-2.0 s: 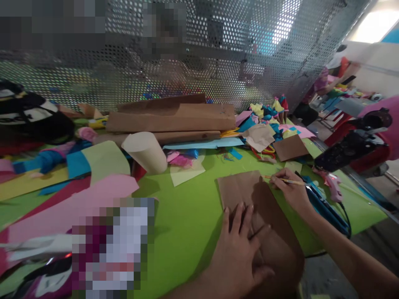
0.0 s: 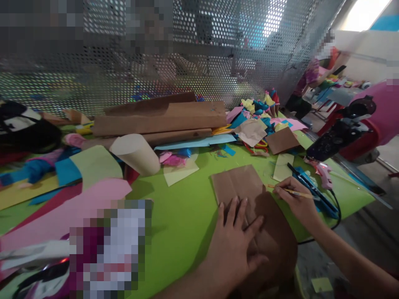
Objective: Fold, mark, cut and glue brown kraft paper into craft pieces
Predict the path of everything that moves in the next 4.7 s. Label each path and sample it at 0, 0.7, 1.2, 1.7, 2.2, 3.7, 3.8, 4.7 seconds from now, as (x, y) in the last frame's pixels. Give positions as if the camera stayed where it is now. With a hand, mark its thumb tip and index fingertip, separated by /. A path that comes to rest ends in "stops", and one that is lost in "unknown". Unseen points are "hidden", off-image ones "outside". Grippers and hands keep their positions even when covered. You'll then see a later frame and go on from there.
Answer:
brown kraft paper sheet: (255, 216) (255, 217) (256, 218) (257, 220) (257, 220) (253, 224) (252, 223) (251, 221)
yellow pencil: (291, 192) (296, 200) (299, 206) (300, 208) (295, 212) (260, 221) (259, 220) (251, 215)
right hand: (276, 188)/(278, 191) (280, 194)/(282, 199) (281, 200)/(283, 204) (281, 203)/(283, 207) (277, 207)/(279, 211) (243, 221)/(245, 227) (242, 221)/(243, 227) (234, 216)/(236, 220)

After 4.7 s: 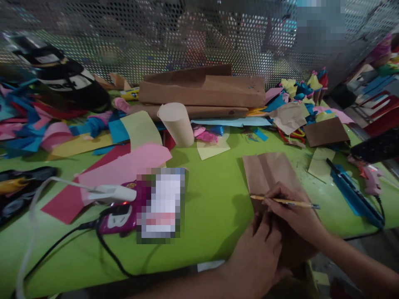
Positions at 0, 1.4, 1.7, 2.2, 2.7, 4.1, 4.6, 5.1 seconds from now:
brown kraft paper sheet: (279, 208) (287, 220) (273, 217) (289, 200) (304, 222) (267, 223) (236, 214) (242, 218)
yellow pencil: (284, 202) (302, 168) stops
red-handled scissors: (293, 140) hidden hidden hidden hidden hidden (285, 134) (320, 138)
left hand: (294, 273)/(278, 233) (267, 169)/(262, 154) (253, 159)/(245, 157) (182, 190)/(167, 181) (257, 289)/(236, 252) (249, 273)/(239, 257) (228, 271)/(218, 252) (235, 276)/(230, 259)
right hand: (266, 199)/(267, 203) (314, 172)/(297, 157) (321, 174)/(310, 162) (393, 200)/(376, 170) (357, 203)/(348, 185) (321, 150)/(311, 147) (292, 133)/(291, 125) (329, 133)/(322, 127)

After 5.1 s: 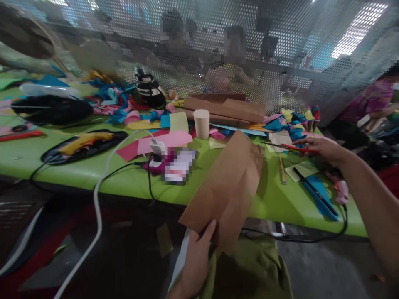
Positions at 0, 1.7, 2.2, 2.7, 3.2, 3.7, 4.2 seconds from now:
brown kraft paper sheet: (228, 189) (235, 200) stops
red-handled scissors: (298, 149) (275, 247) (276, 247) (276, 247) (276, 247) (277, 248) (279, 250)
left hand: (212, 222)/(212, 215) (230, 242)/(221, 226) (230, 244)/(223, 230) (230, 244)/(222, 229) (229, 243)/(222, 231) (227, 243)/(221, 227) (225, 242)/(223, 229)
right hand: (304, 145)/(301, 142) (270, 254)/(263, 232) unknown

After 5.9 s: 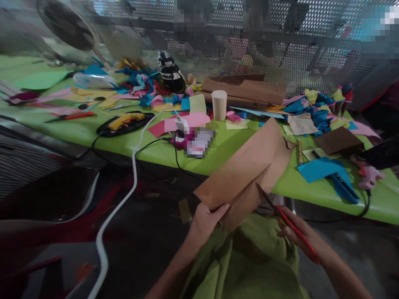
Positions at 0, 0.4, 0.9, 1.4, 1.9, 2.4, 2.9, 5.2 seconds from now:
red-handled scissors: (286, 220) (284, 217) (282, 216) (280, 214) (278, 213) (277, 213) (276, 213) (268, 209)
left hand: (229, 204)/(228, 197) (228, 202)/(227, 194) (227, 203)/(226, 194) (225, 203)/(225, 191) (225, 203)/(224, 191) (225, 204)/(224, 189) (222, 201)/(222, 202) (217, 202)/(219, 211)
right hand: (282, 227)/(271, 208) (279, 221)/(268, 208) (277, 220)/(267, 210) (276, 223)/(266, 206) (277, 218)/(264, 204) (270, 217)/(261, 204) (271, 220)/(261, 204) (260, 214)/(253, 203)

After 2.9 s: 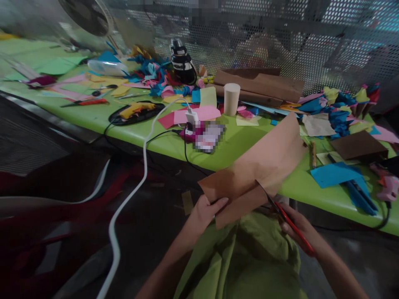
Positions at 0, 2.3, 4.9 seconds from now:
brown kraft paper sheet: (257, 170) (253, 174) (267, 179)
red-handled scissors: (285, 216) (276, 211) (284, 212)
left hand: (229, 199)/(229, 199) (224, 200)/(225, 208) (234, 204)/(235, 208)
right hand: (279, 223)/(268, 205) (268, 215)/(260, 204) (282, 217)/(271, 216)

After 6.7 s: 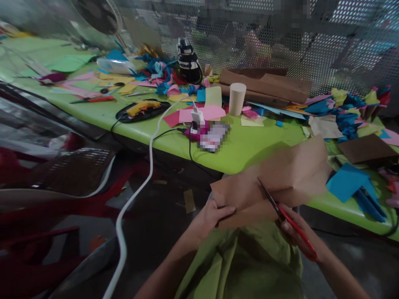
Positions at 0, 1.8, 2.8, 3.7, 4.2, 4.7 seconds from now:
brown kraft paper sheet: (273, 183) hidden (290, 196) (278, 168) (279, 143) (283, 129)
red-handled scissors: (286, 216) (287, 214) (281, 207) (279, 178) (284, 146) hidden
right hand: (281, 222)/(268, 208) (277, 218)/(269, 209) (272, 212)/(264, 206) (267, 180)/(260, 172) (272, 146)/(269, 145) unknown

